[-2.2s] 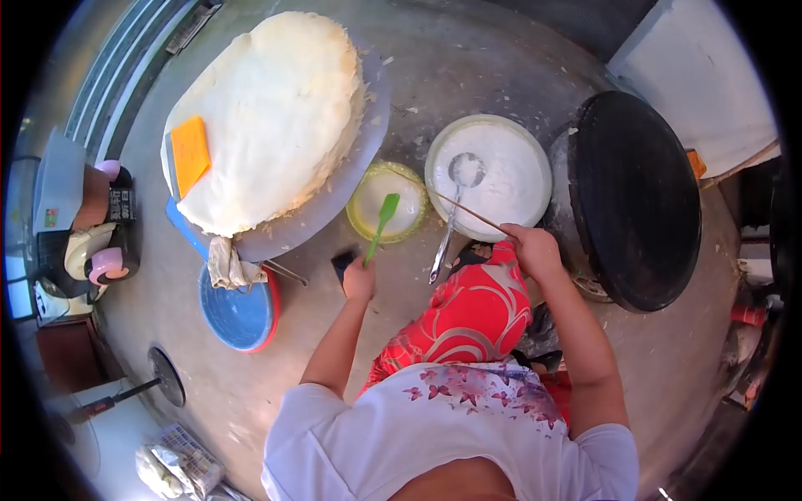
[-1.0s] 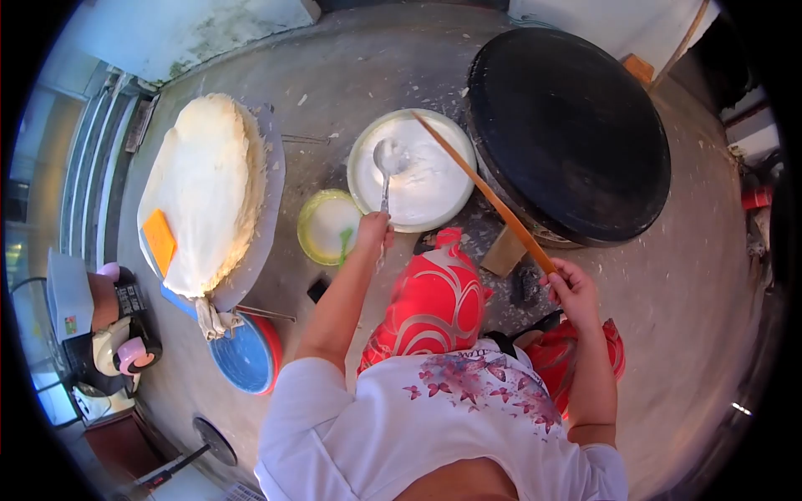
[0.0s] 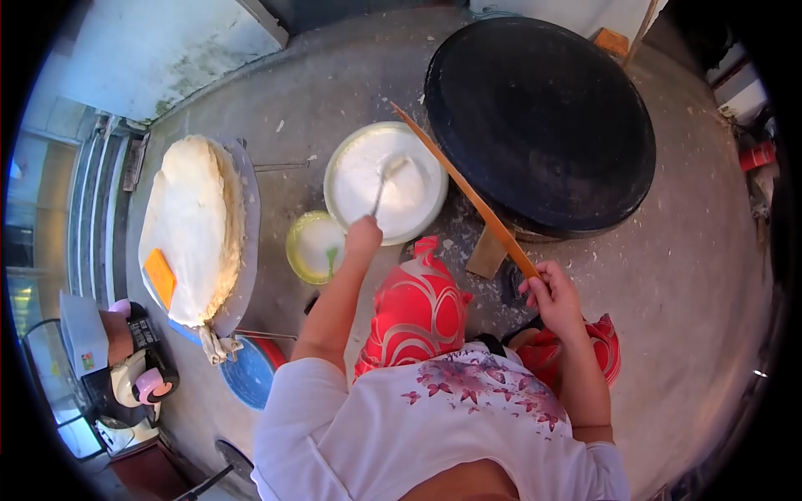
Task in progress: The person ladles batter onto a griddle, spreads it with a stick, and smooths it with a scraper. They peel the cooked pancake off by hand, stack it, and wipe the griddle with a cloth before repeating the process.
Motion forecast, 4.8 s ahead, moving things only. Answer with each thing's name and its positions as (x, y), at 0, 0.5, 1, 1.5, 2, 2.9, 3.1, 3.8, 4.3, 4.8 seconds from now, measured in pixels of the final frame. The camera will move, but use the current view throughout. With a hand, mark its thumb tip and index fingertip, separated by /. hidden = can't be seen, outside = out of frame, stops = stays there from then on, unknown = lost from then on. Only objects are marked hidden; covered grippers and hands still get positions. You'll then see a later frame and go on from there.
metal ladle: (380, 194) (382, 229) (374, 208) (389, 236) (333, 225) (345, 253) (327, 235) (428, 98) (443, 117) (444, 99)
long wooden spreading stick: (471, 195) (475, 191) (470, 189) (468, 182) (474, 170) (489, 184) (483, 179) (543, 136) (510, 113) (526, 111)
left hand: (374, 222)/(372, 225) (372, 244)/(379, 248) (366, 236)/(361, 239) (382, 246)/(388, 253) (316, 258)/(334, 259) (337, 274)/(346, 278) (314, 268)/(330, 268) (426, 117)/(437, 121) (454, 137)/(458, 132) (452, 113)/(457, 111)
right hand: (533, 281)/(533, 274) (538, 280)/(535, 275) (533, 280)/(531, 272) (530, 276)/(527, 270) (540, 265)/(532, 264) (532, 279)/(529, 274) (535, 284)/(533, 274) (592, 222)/(593, 188) (559, 180)/(553, 152) (577, 183)/(572, 155)

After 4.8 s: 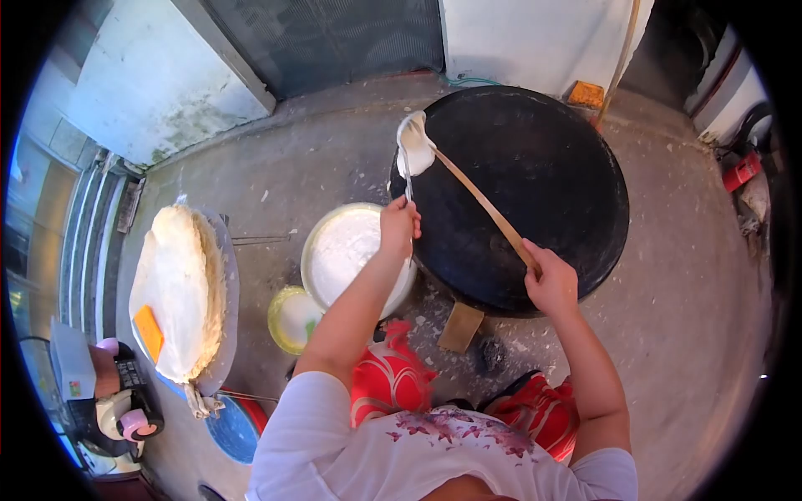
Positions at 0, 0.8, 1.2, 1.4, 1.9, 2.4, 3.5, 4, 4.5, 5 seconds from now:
metal ladle: (409, 185) (367, 175) (334, 271) (340, 285) (342, 290) (344, 289) (342, 286) (340, 289) (341, 287) (319, 289)
long wooden spreading stick: (482, 200) (444, 170) (473, 163) (469, 164) (479, 154) (503, 131) (553, 155) (537, 165) (586, 164) (619, 181)
left hand: (412, 203)/(418, 200) (356, 196)/(380, 183) (327, 293)/(341, 283) (334, 306)/(347, 295) (337, 307)/(348, 298) (339, 306)/(350, 297) (337, 304)/(349, 296) (335, 303)/(346, 296) (334, 303)/(347, 298) (314, 306)/(327, 298)
right hand: (534, 270)/(528, 242) (492, 232)/(484, 203) (502, 217)/(501, 192) (505, 221)/(501, 196) (499, 205)/(502, 180) (522, 190)/(523, 165) (552, 213)/(566, 190) (542, 225)/(555, 198) (582, 211)/(593, 197) (620, 216)/(621, 203)

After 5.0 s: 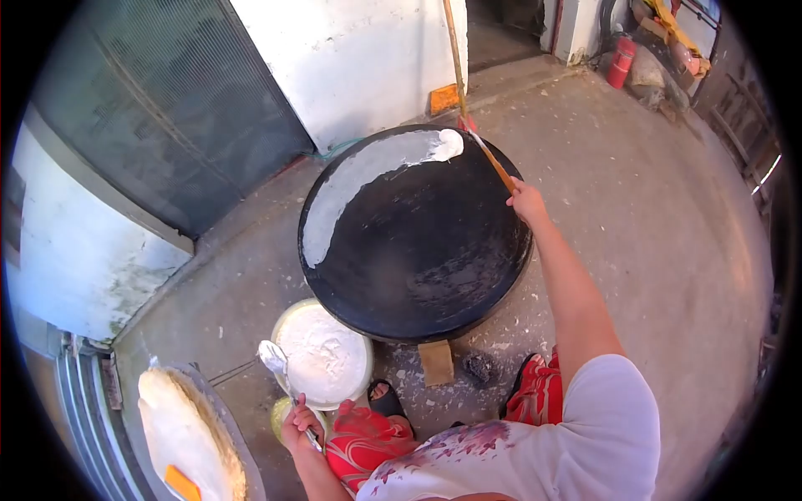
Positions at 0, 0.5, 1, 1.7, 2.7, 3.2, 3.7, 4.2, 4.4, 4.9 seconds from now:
metal ladle: (289, 391) (294, 390) (296, 394) (297, 396) (295, 402) (293, 405) (289, 409) (284, 413) stops
long wooden spreading stick: (494, 162) (465, 174) (477, 185) (418, 212) (388, 253) (379, 288) (384, 328) (309, 292) (347, 322) (349, 341)
left hand: (294, 406)/(300, 395) (299, 413)/(306, 400) (299, 413)/(309, 401) (301, 414)/(311, 403) (299, 418)/(310, 408) (297, 422)/(308, 411) (292, 425)/(304, 416) (288, 430)/(300, 421) stops
right hand: (511, 189)/(507, 177) (493, 196)/(484, 192) (497, 217)/(494, 208) (455, 238)/(449, 230) (426, 271)/(420, 262) (440, 304)/(431, 292) (447, 371)/(440, 353) (336, 341)/(330, 312) (364, 377)/(365, 346) (369, 389)/(366, 356)

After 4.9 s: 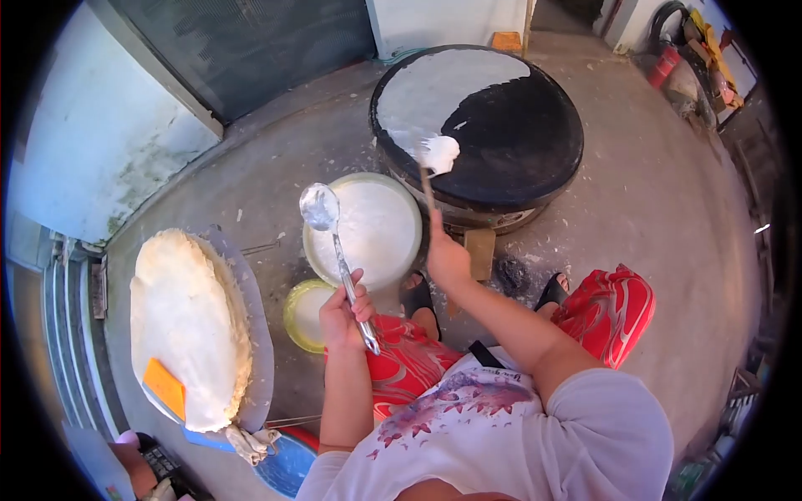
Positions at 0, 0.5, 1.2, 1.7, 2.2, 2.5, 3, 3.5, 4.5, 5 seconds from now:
metal ladle: (341, 259) (349, 258) (363, 251) (370, 245) (383, 237) (389, 231) (400, 225) (408, 214) (409, 203) (406, 214)
long wooden spreading stick: (427, 190) (458, 189) (501, 175) (539, 171) (564, 153) (565, 166) (568, 125) (566, 103) (558, 89) (557, 101)
left hand: (340, 285)/(358, 272) (347, 281)/(365, 269) (359, 271)/(378, 261) (367, 266)/(385, 255) (378, 256)/(395, 246) (386, 251)/(401, 240) (395, 240)/(410, 230) (403, 229)/(417, 220) (407, 224)/(422, 215) (403, 235)/(418, 226)
right hand: (436, 247)/(441, 209) (463, 248)/(467, 209) (515, 242)/(513, 210) (558, 229)/(557, 205) (581, 209)/(580, 186) (593, 216)/(588, 196) (600, 169)/(592, 150) (595, 138)/(584, 123) (580, 113)/(577, 108) (574, 121)/(569, 118)

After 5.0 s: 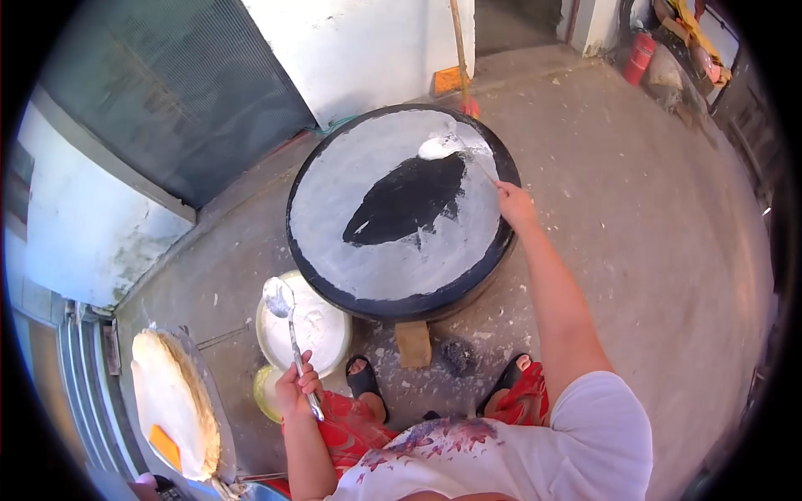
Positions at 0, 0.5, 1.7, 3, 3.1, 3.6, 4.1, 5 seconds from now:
metal ladle: (294, 343) (286, 354) (280, 361) stops
long wooden spreading stick: (480, 167) (464, 194) (382, 250) (454, 212) (459, 217) (482, 208) (508, 215) (411, 269)
left hand: (293, 362)/(306, 353) (287, 371)/(299, 362) (281, 377)/(294, 369) stops
right hand: (502, 189)/(499, 184) (488, 224)/(483, 216) (442, 259)/(433, 249) (483, 268)/(476, 247) (484, 270)/(480, 248) (503, 255)/(503, 238) (523, 244)/(519, 236) (450, 297)/(445, 284)

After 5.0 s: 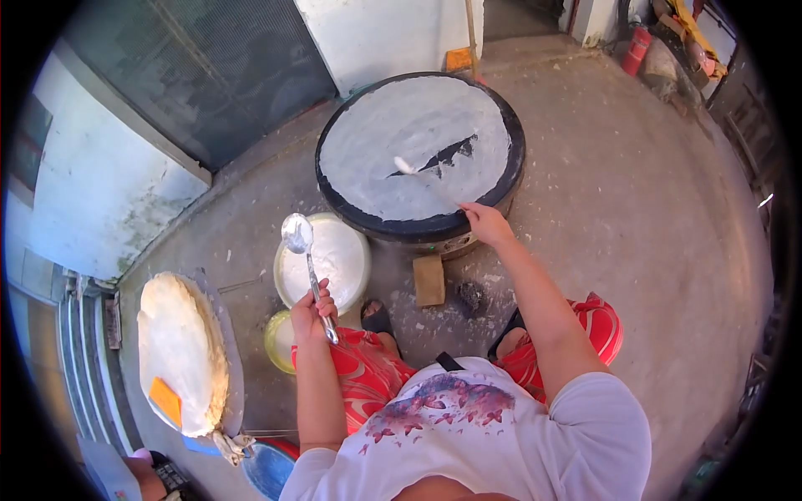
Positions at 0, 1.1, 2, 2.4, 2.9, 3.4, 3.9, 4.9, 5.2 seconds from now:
metal ladle: (312, 273) (310, 276) (324, 270) (367, 253) (387, 228) (353, 233) (283, 299) (314, 301) (314, 301)
long wooden spreading stick: (435, 189) (490, 169) (471, 204) (465, 219) (446, 220) (475, 208) (467, 226) (459, 206) (442, 198)
left hand: (311, 288)/(324, 280) (310, 289)/(324, 282) (318, 288)/(334, 283) (365, 273)/(375, 271) (392, 252)/(400, 257) (347, 252)/(369, 236) (278, 308)/(292, 305) (320, 320)/(329, 318) (301, 349)/(309, 344)
right hand: (469, 213)/(464, 204) (514, 225)/(512, 204) (511, 233)/(505, 223) (492, 245)/(487, 233) (462, 265)/(458, 253) (477, 249)/(477, 238) (489, 282)/(488, 263) (472, 277)/(477, 246) (472, 262)/(472, 234)

